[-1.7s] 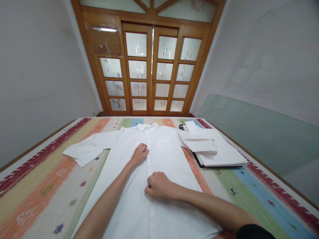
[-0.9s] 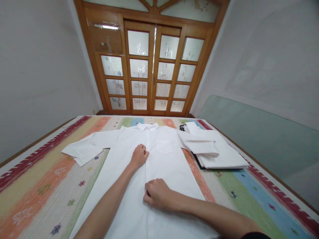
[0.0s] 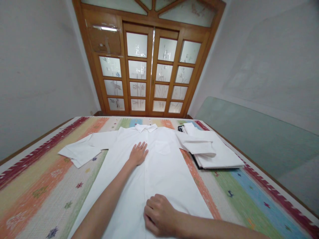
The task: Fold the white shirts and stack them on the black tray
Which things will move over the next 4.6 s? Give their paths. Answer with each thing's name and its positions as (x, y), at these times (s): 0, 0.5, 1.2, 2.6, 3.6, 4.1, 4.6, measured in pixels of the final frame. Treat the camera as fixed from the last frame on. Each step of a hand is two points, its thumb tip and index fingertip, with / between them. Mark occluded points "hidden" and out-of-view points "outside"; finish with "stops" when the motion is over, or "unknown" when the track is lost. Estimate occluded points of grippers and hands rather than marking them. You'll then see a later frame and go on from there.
left hand: (147, 151)/(148, 145) (147, 151)/(146, 145) (146, 151)/(147, 146) (146, 151)/(146, 145) (136, 148)/(138, 144) (118, 134)/(118, 132) (106, 134)/(103, 132)
right hand: (146, 220)/(149, 219) (192, 213)/(194, 215) (222, 236)/(213, 233) (214, 230)/(215, 237) (141, 147)/(141, 141) stops

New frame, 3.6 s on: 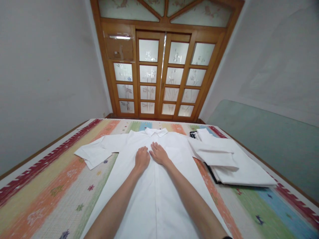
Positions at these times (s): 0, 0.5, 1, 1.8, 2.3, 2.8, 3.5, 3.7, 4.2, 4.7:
left hand: (146, 153)/(148, 149) (128, 137)/(128, 135) (117, 137)/(114, 134) (109, 139)/(103, 138) (99, 147)/(96, 142) (93, 156)/(97, 150) (112, 133)/(109, 138) (127, 130)/(123, 135) (130, 129)/(130, 128) (127, 152)/(126, 144)

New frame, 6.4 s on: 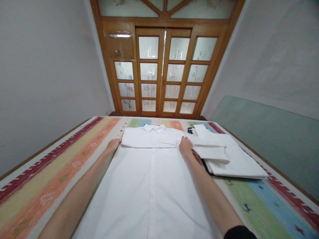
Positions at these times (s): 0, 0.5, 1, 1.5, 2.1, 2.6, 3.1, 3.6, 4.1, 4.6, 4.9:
left hand: (120, 141)/(123, 142) (123, 143)/(122, 142) (122, 142)/(120, 142) (122, 145)/(125, 136) (119, 146)/(126, 141) (117, 147)/(122, 142) (123, 145)/(125, 140) (131, 137)/(130, 133) (124, 131)/(124, 132) stops
right hand: (184, 142)/(182, 140) (183, 140)/(181, 139) (183, 141)/(182, 140) (181, 142)/(181, 142) (179, 142)/(175, 141) (173, 143)/(174, 140) (169, 145)/(170, 140) stops

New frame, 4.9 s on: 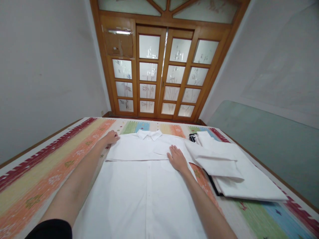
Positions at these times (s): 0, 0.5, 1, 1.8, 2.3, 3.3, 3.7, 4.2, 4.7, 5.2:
white long-sleeved collared shirt: (149, 181) (149, 181) (149, 182) (149, 186) (150, 188) (150, 183) (150, 184) (148, 183) stops
left hand: (118, 138)/(117, 138) (118, 138)/(118, 138) (124, 139)/(125, 135) (130, 153)/(127, 147) (130, 153)/(127, 148) (129, 154)/(127, 148) (129, 154)/(127, 148) (155, 152)/(155, 142) (138, 148)/(138, 143) (136, 147)/(138, 144)
right hand: (168, 154)/(170, 147) (168, 154)/(170, 148) (168, 154)/(170, 147) (177, 165)/(174, 164) (224, 169)/(226, 164) (147, 158)/(148, 148) (149, 160)/(153, 144) (149, 158)/(148, 146) (145, 164)/(139, 156) (146, 163)/(144, 152)

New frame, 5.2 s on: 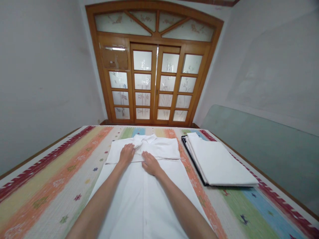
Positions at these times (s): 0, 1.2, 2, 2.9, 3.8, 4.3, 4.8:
left hand: (134, 150)/(135, 147) (116, 153)/(117, 152) (115, 154)/(116, 152) (114, 154)/(114, 151) (119, 154)/(120, 151) (118, 154)/(114, 153) (112, 154)/(112, 153)
right hand: (143, 164)/(140, 154) (167, 151)/(173, 147) (172, 140)/(171, 140) (173, 141)/(172, 141) (165, 148)/(170, 143) stops

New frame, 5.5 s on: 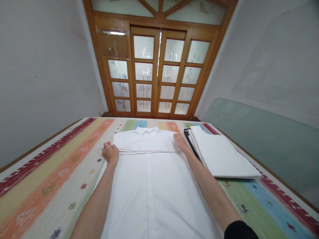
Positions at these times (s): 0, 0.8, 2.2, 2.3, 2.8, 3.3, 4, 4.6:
left hand: (112, 146)/(110, 142) (131, 147)/(132, 143) (139, 138)/(137, 133) (140, 138)/(137, 133) (140, 138)/(138, 133) (138, 136)/(137, 133) (133, 135)/(132, 132) (127, 139)/(127, 135)
right hand: (175, 136)/(173, 134) (166, 144)/(168, 139) (156, 139)/(157, 134) (156, 138)/(157, 133) (155, 137)/(157, 132) (154, 135)/(156, 131) (158, 136)/(162, 132) (168, 140)/(172, 134)

